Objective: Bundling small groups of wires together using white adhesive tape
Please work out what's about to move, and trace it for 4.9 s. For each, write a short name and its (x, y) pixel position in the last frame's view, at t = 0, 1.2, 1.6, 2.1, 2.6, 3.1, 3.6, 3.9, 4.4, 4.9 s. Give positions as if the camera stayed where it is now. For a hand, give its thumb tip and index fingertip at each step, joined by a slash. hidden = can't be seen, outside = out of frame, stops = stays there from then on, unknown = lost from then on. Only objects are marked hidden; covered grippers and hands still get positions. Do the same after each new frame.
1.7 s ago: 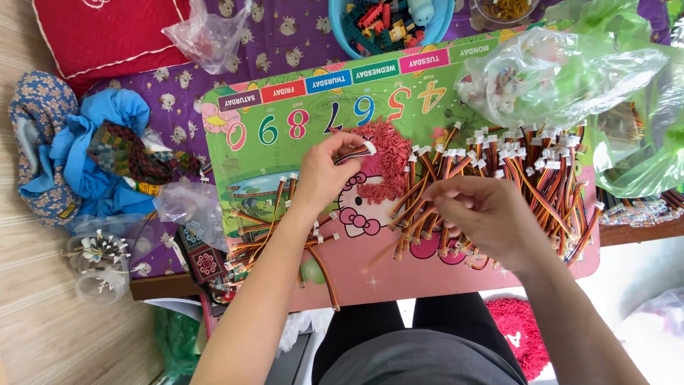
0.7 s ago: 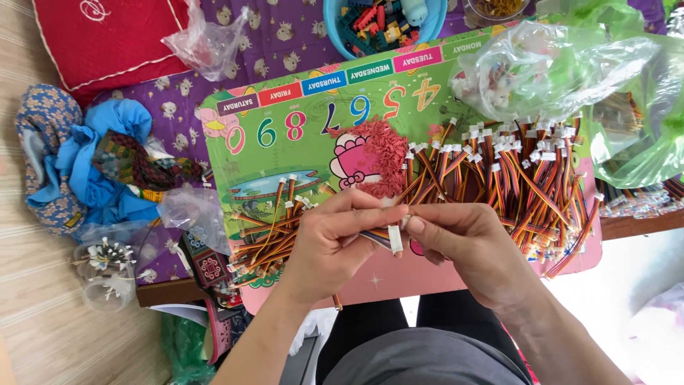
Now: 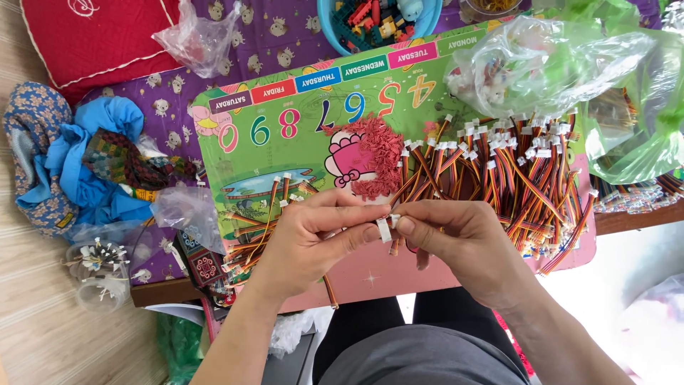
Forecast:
short multicolored cable with wide white connector: (381, 230) (379, 240) (383, 232) (303, 219) (314, 137) (328, 131) (393, 200) (389, 212) (372, 208) (373, 208)
red-yellow-black wire with white connector: (392, 219) (389, 223) (390, 222) (280, 228) hidden hidden hidden hidden hidden hidden
red-yellow-black wire with white connector: hidden hidden hidden hidden hidden (437, 194) (425, 267) (458, 266) (392, 198) (388, 194)
left hand: (377, 232)/(385, 207) (373, 229)/(385, 218) (379, 234)/(389, 214) (307, 221)/(304, 214) (319, 143)/(315, 138) (338, 138)/(332, 142) (389, 192)/(397, 168) (379, 205)/(398, 183) (376, 216)/(384, 196) (384, 218)/(386, 195)
right hand: (397, 224)/(385, 216) (395, 227)/(388, 242) (396, 230)/(380, 226) (426, 187)/(416, 173) (421, 167)/(431, 166) (435, 172)/(429, 127) (397, 185)/(390, 181) (400, 194)/(391, 193) (406, 199)/(394, 188) (391, 212)/(388, 200)

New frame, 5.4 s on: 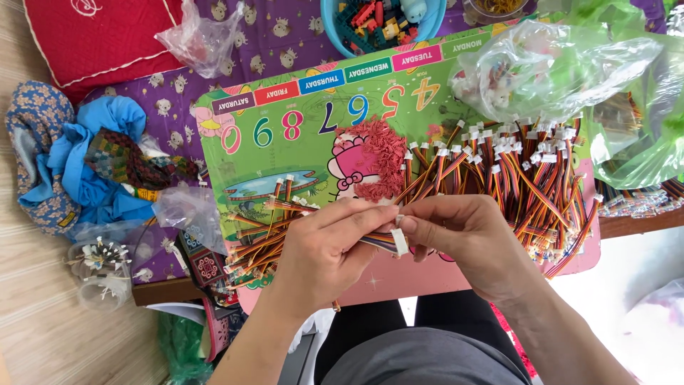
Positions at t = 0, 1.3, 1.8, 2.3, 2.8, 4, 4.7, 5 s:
short multicolored cable with wide white connector: (387, 241) (287, 206) (337, 143) (339, 144) (343, 146) (395, 231) (393, 234) (378, 239)
red-yellow-black wire with white connector: (393, 222) (273, 213) hidden hidden hidden hidden hidden hidden
red-yellow-black wire with white connector: hidden hidden hidden hidden (434, 215) (401, 212) (400, 225) (350, 235)
left hand: (390, 228)/(400, 215) (304, 213)/(292, 194) (330, 148)/(328, 139) (339, 154)/(340, 144) (340, 156)/(340, 147) (394, 217)/(408, 208) (393, 237)/(400, 215) (375, 240)/(380, 228)
right hand: (402, 223)/(396, 222) (503, 145)/(514, 136) (505, 151)/(505, 146) (447, 166)/(443, 147) (454, 192)/(442, 182) (406, 215)/(397, 215) (403, 232)/(385, 230) (388, 244)/(378, 229)

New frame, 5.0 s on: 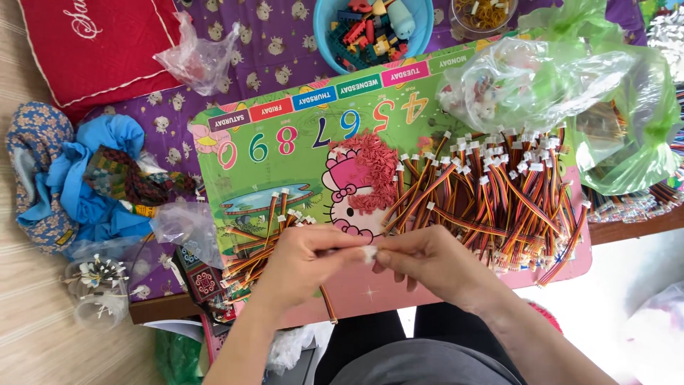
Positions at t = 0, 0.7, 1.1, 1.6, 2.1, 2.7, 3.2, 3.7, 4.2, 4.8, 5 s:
short multicolored cable with wide white connector: (367, 253) (348, 185) (376, 200) (372, 232) (376, 248) (369, 248) (324, 217) (369, 261) (377, 250) (383, 277) (379, 269)
red-yellow-black wire with white connector: hidden (406, 209) (384, 218) (384, 219) (381, 235) (384, 236) (373, 197) (391, 192) (392, 238) (398, 251) (391, 249)
left hand: (364, 254)/(368, 243) (345, 190)/(346, 181) (375, 208)/(381, 195) (375, 233)/(384, 218) (369, 241)/(387, 230) (384, 268)/(385, 227) (326, 223)/(335, 207) (362, 267)/(358, 256) (377, 256)/(388, 236) (368, 252)/(397, 246) (395, 291)/(394, 245)
right hand: (377, 259)/(367, 244) (442, 189)/(437, 182) (396, 223)/(388, 217) (389, 230)/(380, 225) (393, 235)/(384, 235) (393, 237)/(381, 237) (421, 206)/(408, 206) (439, 206)/(434, 195) (400, 251)/(400, 236) (401, 256)/(391, 265) (398, 255)/(386, 259)

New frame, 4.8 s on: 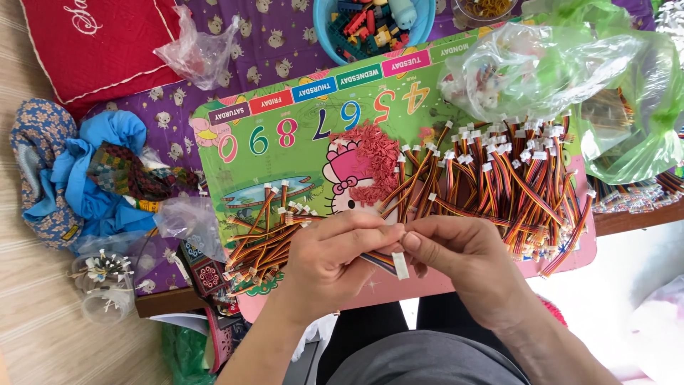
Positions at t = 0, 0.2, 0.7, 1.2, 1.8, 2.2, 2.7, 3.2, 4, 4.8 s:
short multicolored cable with wide white connector: (387, 262) (382, 254) (387, 250) (295, 216) (362, 172) (342, 164) (338, 163) (395, 214) (385, 229) (388, 241)
red-yellow-black wire with white connector: (402, 236) (395, 235) (391, 239) (274, 229) hidden hidden hidden hidden hidden hidden
red-yellow-black wire with white connector: hidden hidden hidden hidden (461, 202) (463, 204) (440, 213) (386, 210) (404, 221) (406, 230)
left hand: (371, 237)/(400, 231) (399, 276)/(397, 229) (386, 254)/(386, 231) (304, 220)/(292, 210) (350, 171)/(351, 166) (342, 171)/(347, 168) (349, 174)/(354, 167) (395, 223)/(403, 205) (389, 239)/(397, 221) (411, 284)/(410, 222)
right hand: (405, 241)/(395, 251) (402, 241)/(389, 245) (395, 248)/(380, 242) (446, 161)/(445, 163) (479, 204)/(475, 198) (486, 196)/(483, 187) (495, 179)/(494, 173) (403, 219)/(400, 217) (416, 222)/(407, 202) (414, 227)/(399, 221)

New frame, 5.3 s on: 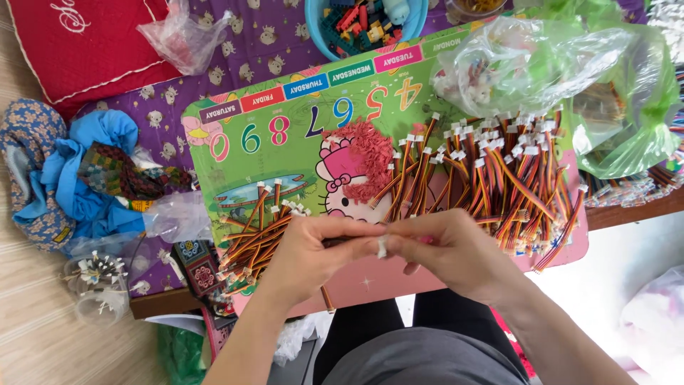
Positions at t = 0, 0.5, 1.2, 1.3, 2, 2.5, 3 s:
short multicolored cable with wide white connector: (378, 247) (292, 210) (347, 163) (349, 164) (386, 226) (386, 231) (382, 241)
red-yellow-black wire with white connector: (347, 238) (275, 222) hidden hidden hidden hidden hidden
red-yellow-black wire with white connector: hidden hidden (439, 214) (423, 228) (398, 213) (404, 225) (401, 228)
left hand: (379, 246)/(382, 229) (312, 217)/(297, 198) (344, 171)/(345, 170) (352, 176)/(359, 154) (388, 229)/(395, 206) (389, 237)/(398, 219) (391, 241)/(398, 217)
right hand: (390, 243)/(374, 235) (519, 177)/(516, 159) (472, 209)/(457, 206) (453, 219)/(448, 217) (406, 221)/(392, 222) (411, 233)/(397, 235) (414, 229)/(407, 224)

